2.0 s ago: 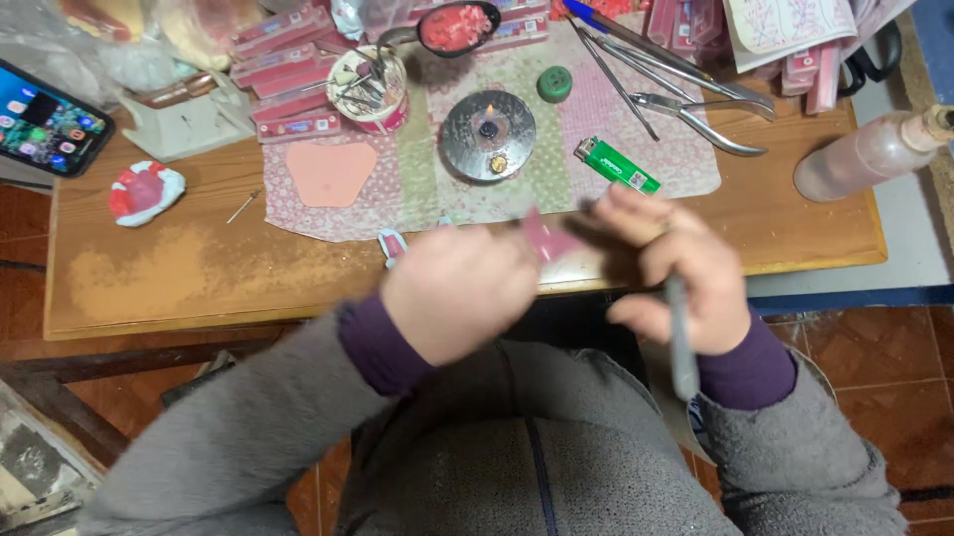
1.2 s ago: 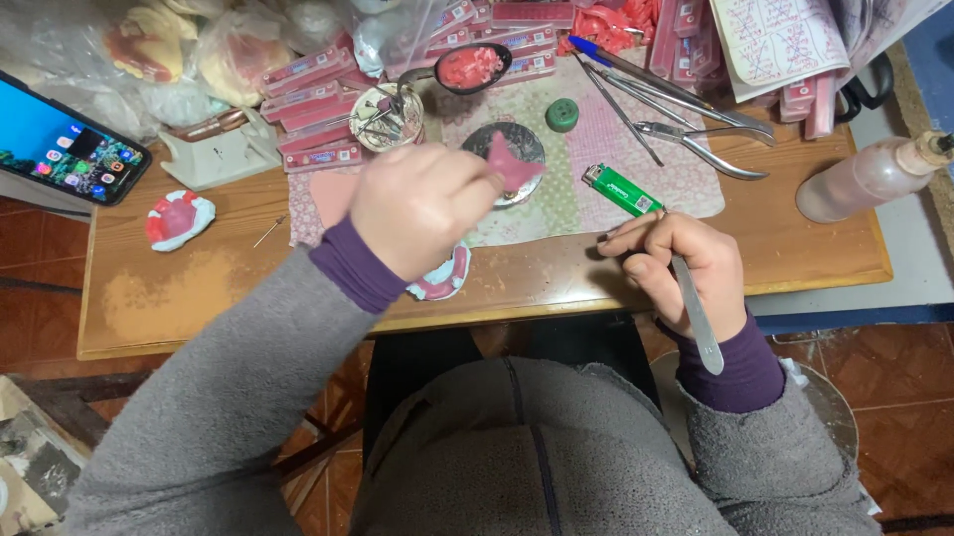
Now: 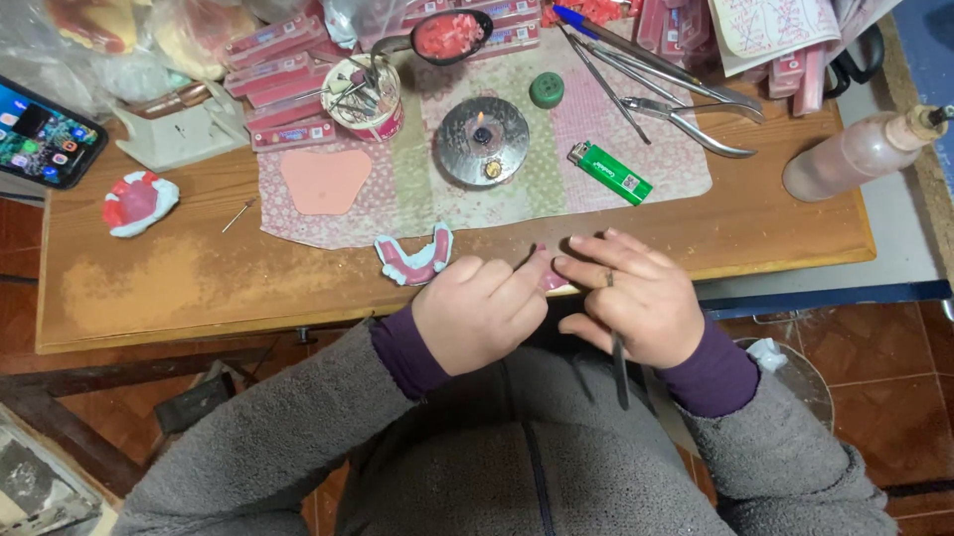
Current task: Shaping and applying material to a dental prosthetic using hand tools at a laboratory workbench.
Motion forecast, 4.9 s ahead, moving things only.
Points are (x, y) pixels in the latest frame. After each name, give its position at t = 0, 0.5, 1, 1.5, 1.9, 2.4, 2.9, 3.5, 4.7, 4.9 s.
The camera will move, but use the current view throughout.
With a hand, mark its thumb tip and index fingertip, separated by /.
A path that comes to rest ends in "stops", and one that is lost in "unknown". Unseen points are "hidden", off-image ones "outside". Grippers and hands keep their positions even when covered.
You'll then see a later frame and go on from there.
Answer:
pink wax piece: (549, 274) (541, 265) (545, 262) (533, 253) (542, 258) (529, 256) (522, 253) (519, 253) (529, 261) (530, 261)
metal scalpel: (619, 357) (598, 357) (607, 360) (606, 357) (647, 283) (607, 257) (603, 268) (586, 289) (626, 302) (632, 305)
left hand: (526, 315)/(519, 303) (522, 309)/(528, 291) (524, 307)/(533, 279) (529, 306)/(541, 257) (525, 308)/(535, 255) (522, 317)/(534, 271) (522, 314)/(533, 271) (522, 313)/(530, 276) (523, 315)/(536, 271) (523, 315)/(536, 271)
right hand: (563, 324)/(605, 306) (556, 323)/(588, 310) (564, 333)/(595, 327) (564, 332)/(597, 324) (656, 298)/(610, 269) (574, 259)/(571, 236) (561, 258)/(584, 258) (548, 270)/(572, 269) (584, 292)/(610, 290) (590, 296)/(617, 296)

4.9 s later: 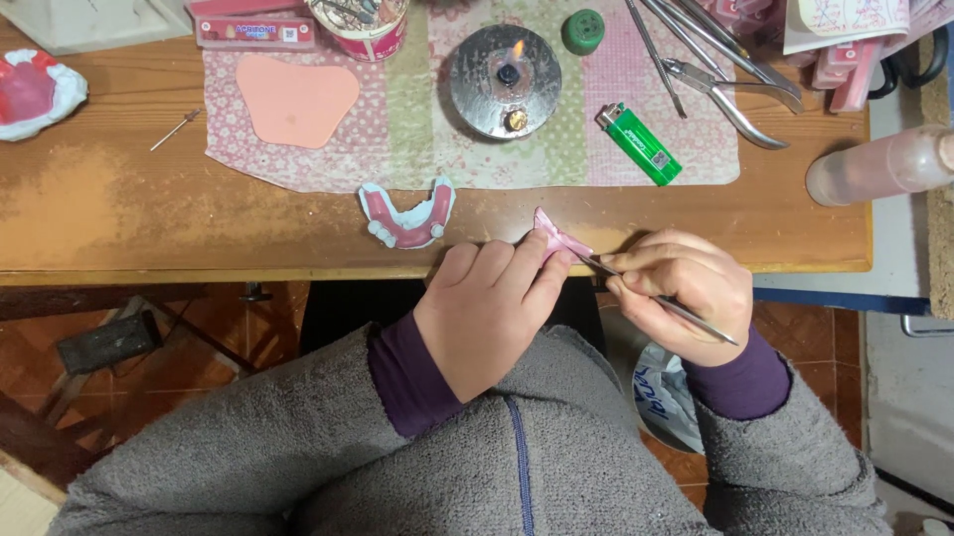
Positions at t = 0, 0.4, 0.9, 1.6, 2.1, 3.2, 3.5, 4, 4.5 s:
pink wax piece: (556, 238) (552, 239) (480, 220) (651, 308) (791, 431) (868, 478) (881, 493) stops
metal scalpel: (659, 299) (730, 285) (765, 132) (762, 165) stops
left hand: (540, 300)/(561, 251) (529, 296)/(557, 246) (464, 264)/(492, 252) (624, 362)/(665, 360) (801, 416)/(798, 412) (915, 480)/(907, 476) (946, 501)/(929, 492) (924, 475)/(907, 475) (931, 480)/(920, 477)
right hand: (610, 282)/(643, 288) (672, 289)/(699, 282) (747, 205)/(717, 188) (649, 315)/(644, 299) (806, 423)/(803, 410) (878, 472)/(877, 469) (885, 481)/(902, 476) (895, 477)/(909, 472) (878, 469)/(878, 469)

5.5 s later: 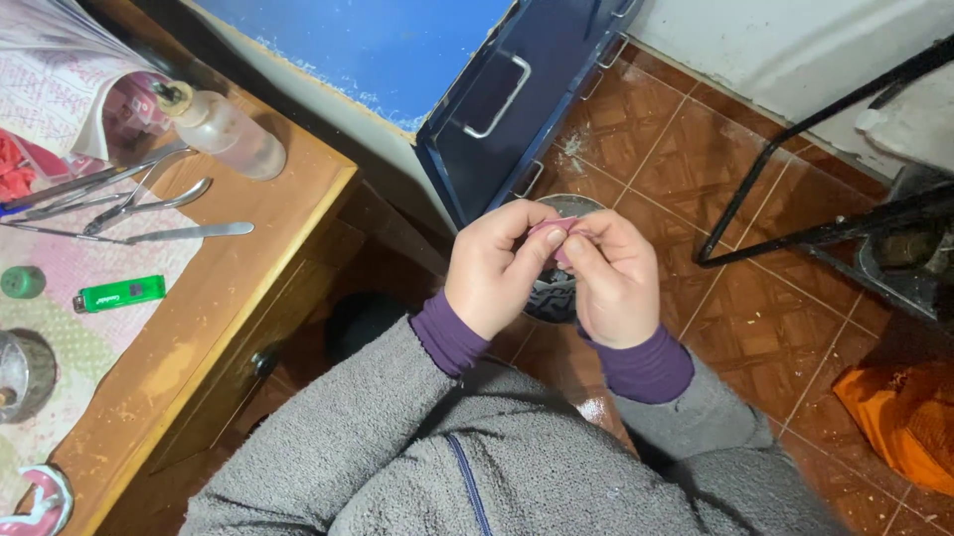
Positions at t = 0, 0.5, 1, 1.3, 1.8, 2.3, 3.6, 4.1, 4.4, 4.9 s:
pink wax piece: (556, 238) (568, 251) (633, 222) (540, 287) (348, 419) (186, 495) (54, 353) (99, 445) (123, 463) hidden
left hand: (561, 233)/(563, 233) (558, 231)/(563, 229) (561, 245)/(562, 239) (540, 280)/(526, 279) (347, 403)/(357, 416) (185, 488)/(214, 489) (57, 370)/(43, 373) (60, 480)/(54, 471) (109, 494)/(100, 481) (129, 510)/(93, 491)
right hand: (570, 241)/(569, 236) (622, 229)/(615, 230) (643, 228)/(640, 218) (548, 286)/(544, 281) (347, 420)/(323, 412) (187, 494)/(146, 496) (118, 314)/(85, 292) (138, 417)/(119, 415) (158, 435)/(133, 450) (158, 441)/(136, 449)

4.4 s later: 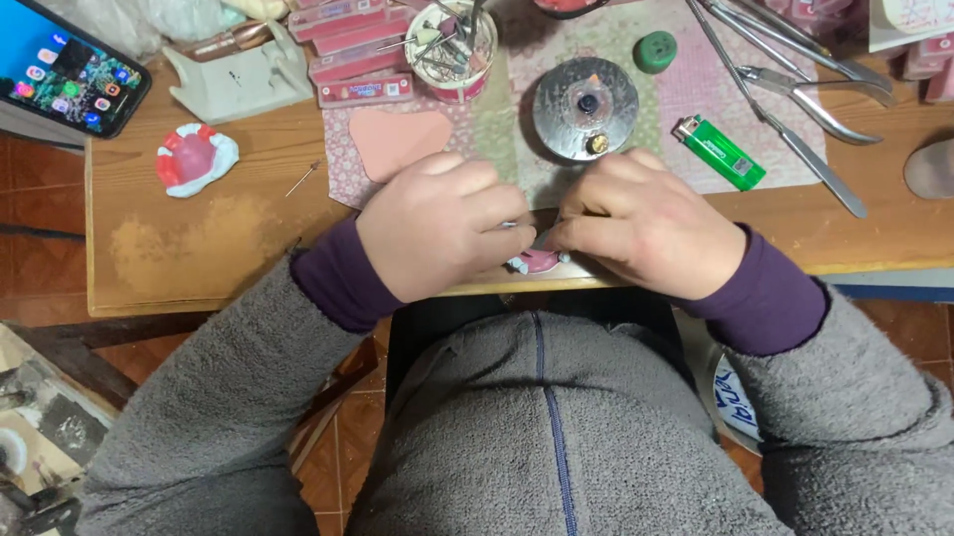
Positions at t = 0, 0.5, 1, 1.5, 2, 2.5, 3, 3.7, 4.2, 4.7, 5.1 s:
U-shaped blue dental cast with pink wax: (537, 259) (537, 259) (544, 254) (550, 250) (550, 251) (545, 253) (549, 254) (544, 255) (536, 247) (551, 226) (542, 209)
plastic alcohol torch bottle: (930, 170) (930, 170) (930, 170) (930, 170) (930, 170) (930, 170) (930, 170) (930, 170) (930, 170) outside (620, 274)
left hand: (509, 257)/(519, 242) (528, 295)/(538, 259) (526, 279)/(538, 252) (529, 284)/(546, 254) (520, 285)/(545, 261) (531, 284)/(547, 263) (530, 299)/(538, 256) (538, 283)/(527, 222) (538, 274)/(520, 215) (554, 257)/(516, 182) (536, 243)/(510, 166)
right hand: (576, 251)/(556, 243) (569, 255)/(556, 245) (589, 257)/(566, 250) (587, 278)/(569, 264) (578, 277)/(569, 263) (574, 274)/(572, 257) (583, 276)/(567, 255) (578, 272)/(568, 258) (749, 226)/(804, 207) (919, 178)/outside (589, 312)/(628, 230)

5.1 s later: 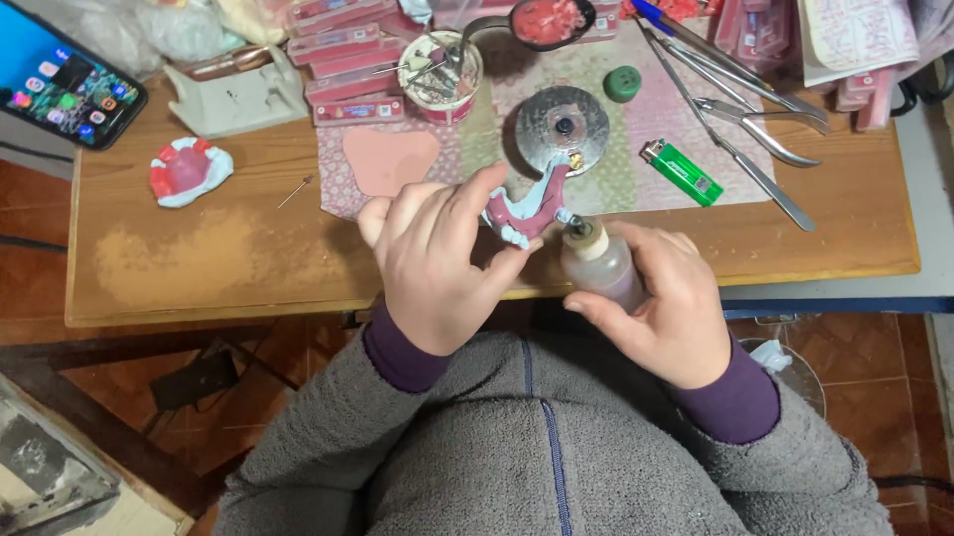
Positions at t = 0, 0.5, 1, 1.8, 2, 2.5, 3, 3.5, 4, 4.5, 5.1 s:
U-shaped blue dental cast with pink wax: (529, 205) (526, 205) (524, 204) (528, 233) (544, 243) (563, 248) (545, 257) stops
plastic alcohol torch bottle: (599, 264) (577, 284) (565, 280) (826, 191) (909, 165) (895, 171) stops
left hand: (521, 241)/(501, 168) (516, 239)/(495, 167) (502, 240)/(491, 172) (532, 258)/(510, 194) (545, 276)/(526, 201) (549, 279)/(547, 221) (529, 259)/(537, 233) (535, 257)/(539, 230) (536, 263)/(541, 232) (537, 279)/(542, 229) (541, 275)/(546, 241)
right hand: (570, 308)/(603, 231) (558, 321)/(579, 253) (544, 317)/(563, 251) (777, 207)/(830, 170) (869, 190)/(921, 164) (602, 308)/(653, 269) (579, 278)/(581, 281) (583, 283)/(586, 292) (574, 291)/(582, 290) (560, 298)/(591, 268) (574, 285)/(607, 282)

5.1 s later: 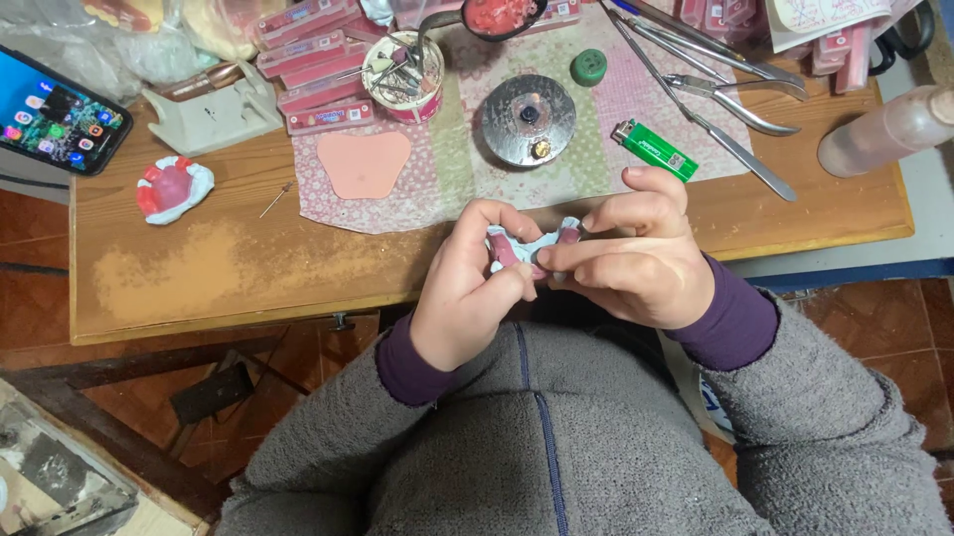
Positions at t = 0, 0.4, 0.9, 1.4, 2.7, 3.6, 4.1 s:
U-shaped blue dental cast with pink wax: (531, 250) (529, 256) (537, 230) (525, 219) (503, 223) (538, 261) (534, 261)
plastic alcohol torch bottle: (887, 132) (887, 132) (887, 132) (843, 161) (634, 249) (916, 144) (916, 144)
left hand: (521, 267)/(524, 233) (510, 259)/(521, 239) (519, 241)/(538, 206) (535, 264)/(502, 161) (517, 266)/(482, 162) (524, 259)/(545, 216) (526, 258)/(546, 219)
right hand: (556, 275)/(584, 269) (564, 271)/(576, 281) (657, 241)/(735, 207) (783, 180)/(866, 143) (606, 287)/(640, 221) (571, 290)/(567, 257) (566, 292)/(557, 288)

